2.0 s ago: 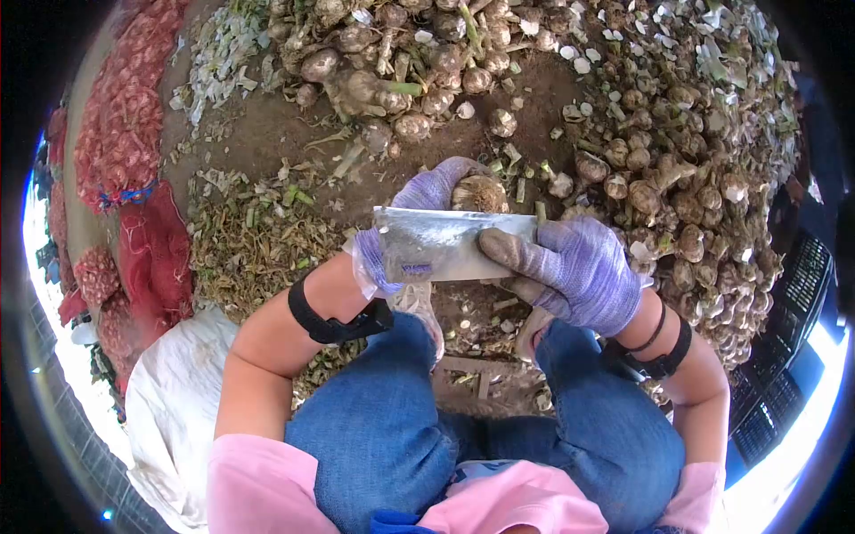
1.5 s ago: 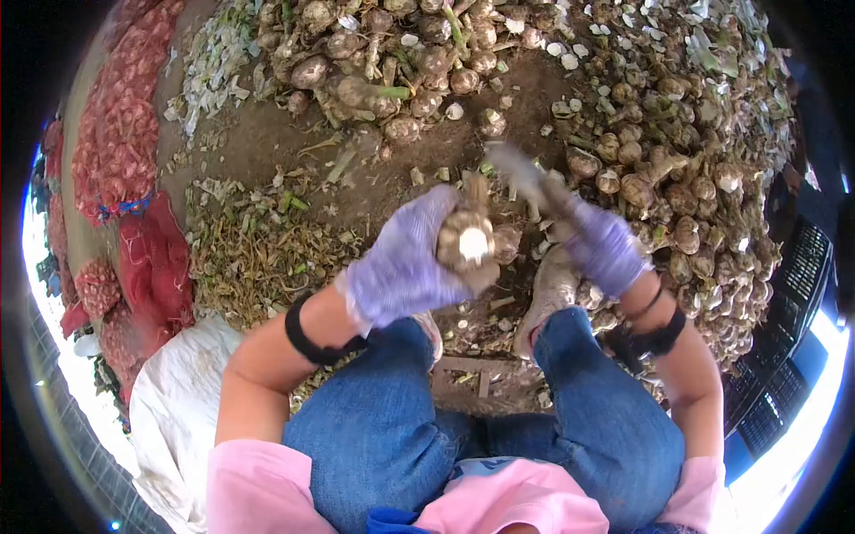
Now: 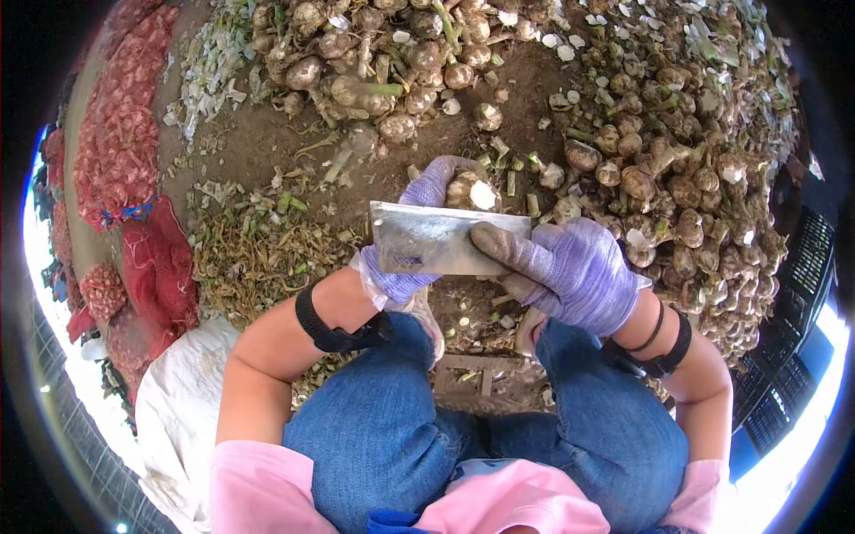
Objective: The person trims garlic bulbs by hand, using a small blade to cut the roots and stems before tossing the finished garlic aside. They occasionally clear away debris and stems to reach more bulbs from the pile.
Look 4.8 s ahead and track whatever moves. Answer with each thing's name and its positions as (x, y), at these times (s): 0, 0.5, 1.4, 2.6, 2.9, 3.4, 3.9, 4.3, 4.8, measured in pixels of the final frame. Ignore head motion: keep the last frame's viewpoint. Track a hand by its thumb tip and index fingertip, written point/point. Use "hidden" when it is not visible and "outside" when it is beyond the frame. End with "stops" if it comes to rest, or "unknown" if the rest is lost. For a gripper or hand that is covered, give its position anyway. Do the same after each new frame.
wide steel knife: (448, 240) (539, 201) (530, 211) (441, 254) (561, 171) (503, 196) (451, 241) (492, 181) (513, 184)
garlic bulb: (472, 194) (483, 178) hidden hidden hidden hidden hidden hidden hidden
garlic bulb: (361, 138) (361, 138) (361, 138) (465, 199) (458, 230) (448, 194) (475, 190) (478, 224) (468, 255)
left hand: (512, 268)/(479, 174) (484, 205)/(485, 160) (443, 176)/(436, 142) (489, 265)/(470, 171) (483, 273)/(466, 180) (490, 244)/(457, 143) (519, 268)/(477, 161) (517, 256)/(478, 170) (488, 288)/(469, 267)
right hand: (513, 278)/(474, 226) (566, 247)/(562, 205) (563, 257)/(555, 222) (501, 289)/(468, 235) (568, 212)/(567, 168) (553, 265)/(542, 194) (518, 286)/(482, 227) (540, 250)/(527, 185) (573, 256)/(546, 199)

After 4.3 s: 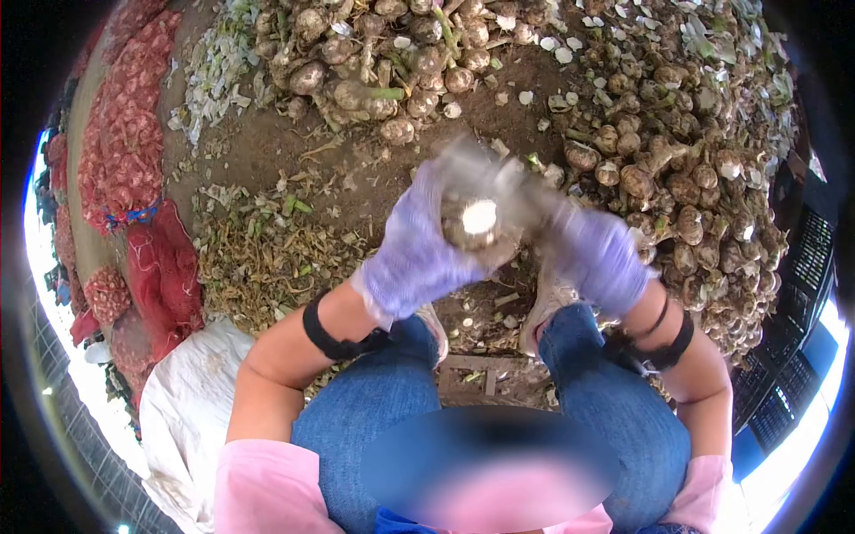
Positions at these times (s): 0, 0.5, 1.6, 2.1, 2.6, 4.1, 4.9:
wide steel knife: (492, 180) (512, 182) (511, 220) (499, 199) (440, 242) (529, 240) (513, 203)
garlic bulb: (478, 222) (470, 251) hidden hidden hidden hidden hidden
garlic bulb: (349, 95) (349, 95) (353, 95) (389, 168) (457, 191) (398, 184) hidden
garlic bulb: (397, 131) (397, 131) (397, 131) (397, 131) (397, 131) hidden (381, 145)
left hand: (516, 252)/(477, 169) (489, 284)/(470, 264) (369, 100)/(334, 90) (405, 198)/(387, 138) (488, 255)/(461, 159) (381, 148)/(403, 139) (387, 163)/(375, 133)
right hand: (540, 247)/(525, 183) (571, 250)/(544, 197) (545, 258)/(533, 230) (543, 253)/(532, 198) (512, 279)/(469, 225) (553, 266)/(537, 242) (552, 247)/(540, 214)

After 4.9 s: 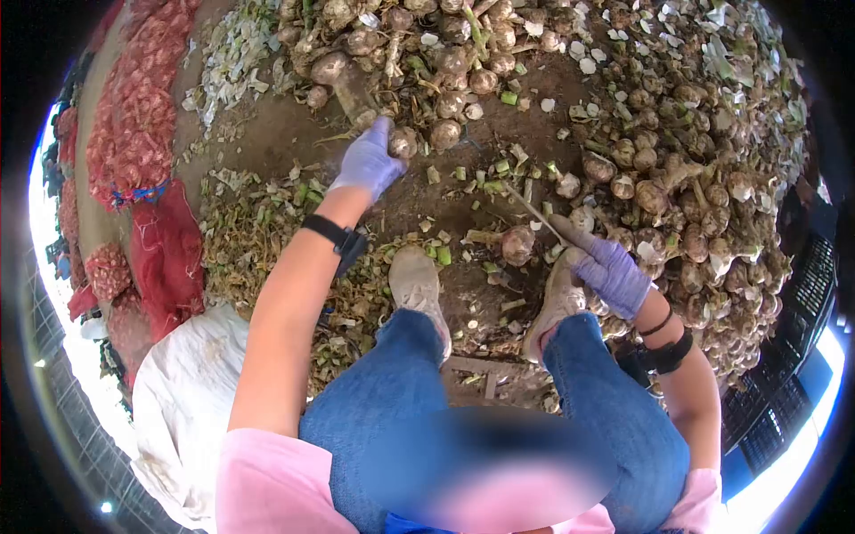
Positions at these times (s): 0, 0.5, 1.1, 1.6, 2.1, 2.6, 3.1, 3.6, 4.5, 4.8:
wide steel knife: (532, 210) (464, 235) (496, 256) (548, 193) (556, 239) (528, 227) (485, 218) (469, 249) (552, 242) (557, 233)
garlic bulb: (402, 142) (485, 186) (508, 217) (473, 259) (420, 198) hidden hidden hidden hidden hidden
garlic bulb: (365, 120) (365, 120) (365, 120) (365, 120) (365, 120) (368, 120) (466, 169) (500, 206) (426, 238) hidden
left hand: (406, 159)/(396, 128) (486, 196)/(499, 164) (529, 288)/(510, 201) (497, 296)/(490, 258) (427, 172)/(436, 158) (366, 134)/(346, 112) (480, 189)/(478, 152) (492, 196)/(526, 194) (448, 231)/(438, 205) (348, 212)/(343, 191)
right hand: (568, 257)/(557, 223) (529, 276)/(495, 225) (539, 286)/(520, 244) (592, 257)/(573, 208) (576, 272)/(564, 251) (567, 267)/(556, 237) (542, 274)/(521, 207) (526, 288)/(497, 231) (575, 267)/(563, 238) (574, 257)/(563, 226)

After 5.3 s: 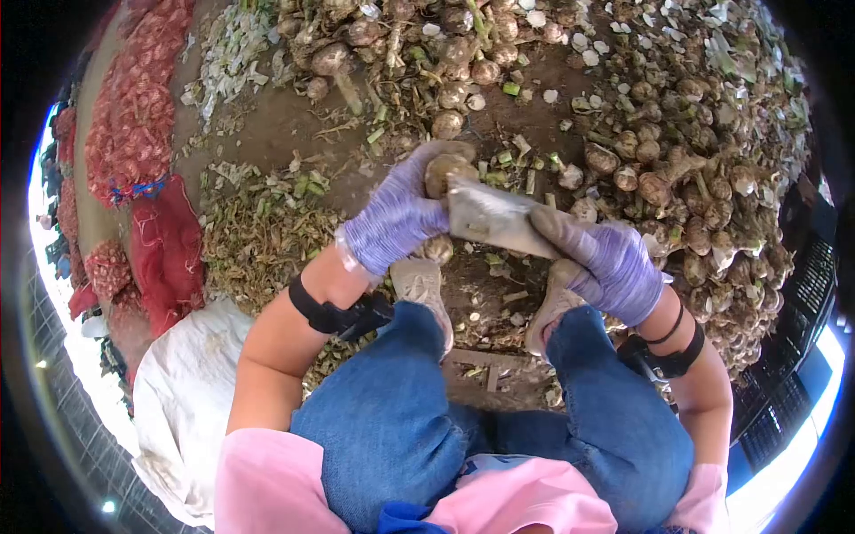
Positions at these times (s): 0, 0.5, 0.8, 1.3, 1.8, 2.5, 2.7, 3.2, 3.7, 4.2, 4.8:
wide steel knife: (498, 220) (467, 252) (579, 179) (509, 191) (562, 209) (547, 203) (533, 198) (481, 233) (507, 251) (508, 262) (559, 193)
garlic bulb: (450, 175) (497, 199) (487, 247) (488, 250) (444, 163) hidden hidden hidden hidden hidden hidden
garlic bulb: (448, 125) (448, 125) (448, 125) (448, 125) (448, 125) (455, 122) (484, 145) (518, 180) (521, 210) (519, 221) (483, 240)
left hand: (474, 209)/(471, 152) (520, 259)/(527, 201) (510, 290)/(511, 224) (514, 264)/(506, 247) (465, 173)/(449, 160) (466, 145)/(465, 112) (499, 177)/(493, 120) (546, 249)/(537, 163) (535, 216)/(535, 195) (536, 262)/(528, 197) (498, 272)/(497, 229)
right hand: (553, 272)/(536, 211) (537, 293)/(506, 235) (600, 230)/(600, 190) (574, 261)/(550, 199) (583, 243)/(572, 219) (578, 249)/(571, 212) (575, 259)/(567, 199) (545, 284)/(517, 221) (555, 284)/(539, 234) (554, 285)/(539, 240) (602, 262)/(589, 200)

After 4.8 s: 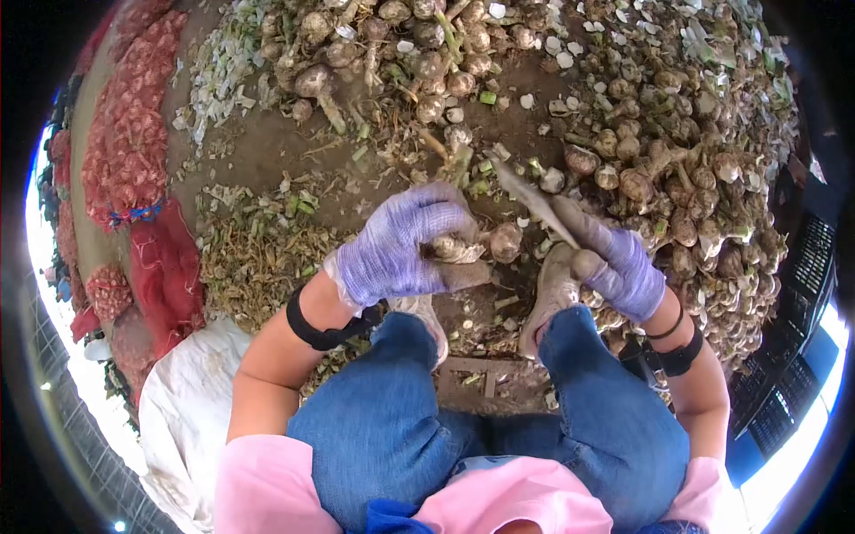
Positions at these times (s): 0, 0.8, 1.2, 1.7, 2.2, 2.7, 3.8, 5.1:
wide steel knife: (529, 198) (525, 222) (547, 236) (526, 226) (535, 230) (443, 229) (527, 181) (498, 208)
garlic bulb: (458, 136) (540, 165) (571, 178) hidden hidden hidden hidden hidden
garlic bulb: hidden hidden hidden hidden (405, 111) (452, 174) (471, 267) hidden
garlic bulb: hidden hidden hidden hidden hidden hidden (408, 135) (448, 161)
left hand: (474, 279)/(469, 237) (461, 155)/(466, 111) (573, 204)/(580, 156) (445, 10)/outside (418, 136)/(406, 89) (469, 208)/(460, 146) (484, 290)/(472, 260) (461, 166)/(460, 137)
right hand: (577, 261)/(560, 202) (564, 262)/(554, 238) (561, 272)/(550, 236) (557, 261)/(547, 230) (559, 256)/(552, 228) (510, 272)/(475, 212) (574, 249)/(558, 196) (544, 260)/(532, 200)

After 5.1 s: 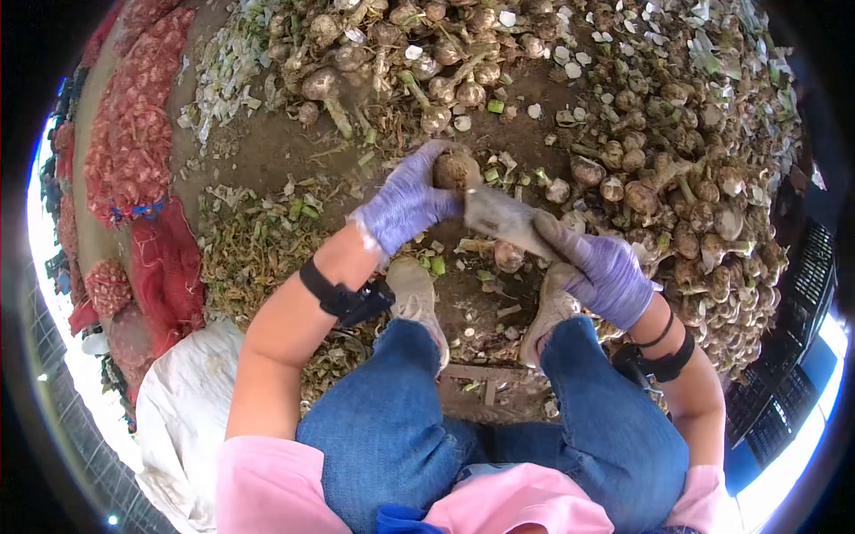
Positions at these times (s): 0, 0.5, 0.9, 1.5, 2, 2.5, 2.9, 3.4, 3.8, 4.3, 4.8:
wide steel knife: (506, 220) (459, 246) (585, 187) (517, 222) (527, 246) (541, 239) (539, 241) (533, 246) (535, 244) (530, 245) (537, 236)
garlic bulb: (457, 171) (495, 202) (471, 236) (478, 253) hidden hidden hidden hidden hidden hidden hidden
bunch of stemmed garlic: hidden hidden hidden hidden hidden outside outside outside outside (374, 8) (395, 27)
left hand: (470, 177)/(469, 147) (527, 262)/(522, 203) (489, 273)/(485, 212) (495, 272)/(487, 255) (526, 154)/(528, 127) (589, 78)/(591, 50) (450, 57)/(440, 33) (411, 118)/(410, 83) (453, 117)/(460, 96) outside (402, 37)/(364, 22)
right hand: (551, 273)/(541, 213) (520, 289)/(490, 233) (600, 234)/(602, 188) (557, 277)/(542, 240) (554, 277)/(545, 254) (565, 274)/(557, 242) (557, 266)/(547, 237) (549, 270)/(542, 243) (546, 266)/(541, 245) (547, 272)/(541, 242) (551, 261)/(544, 237)

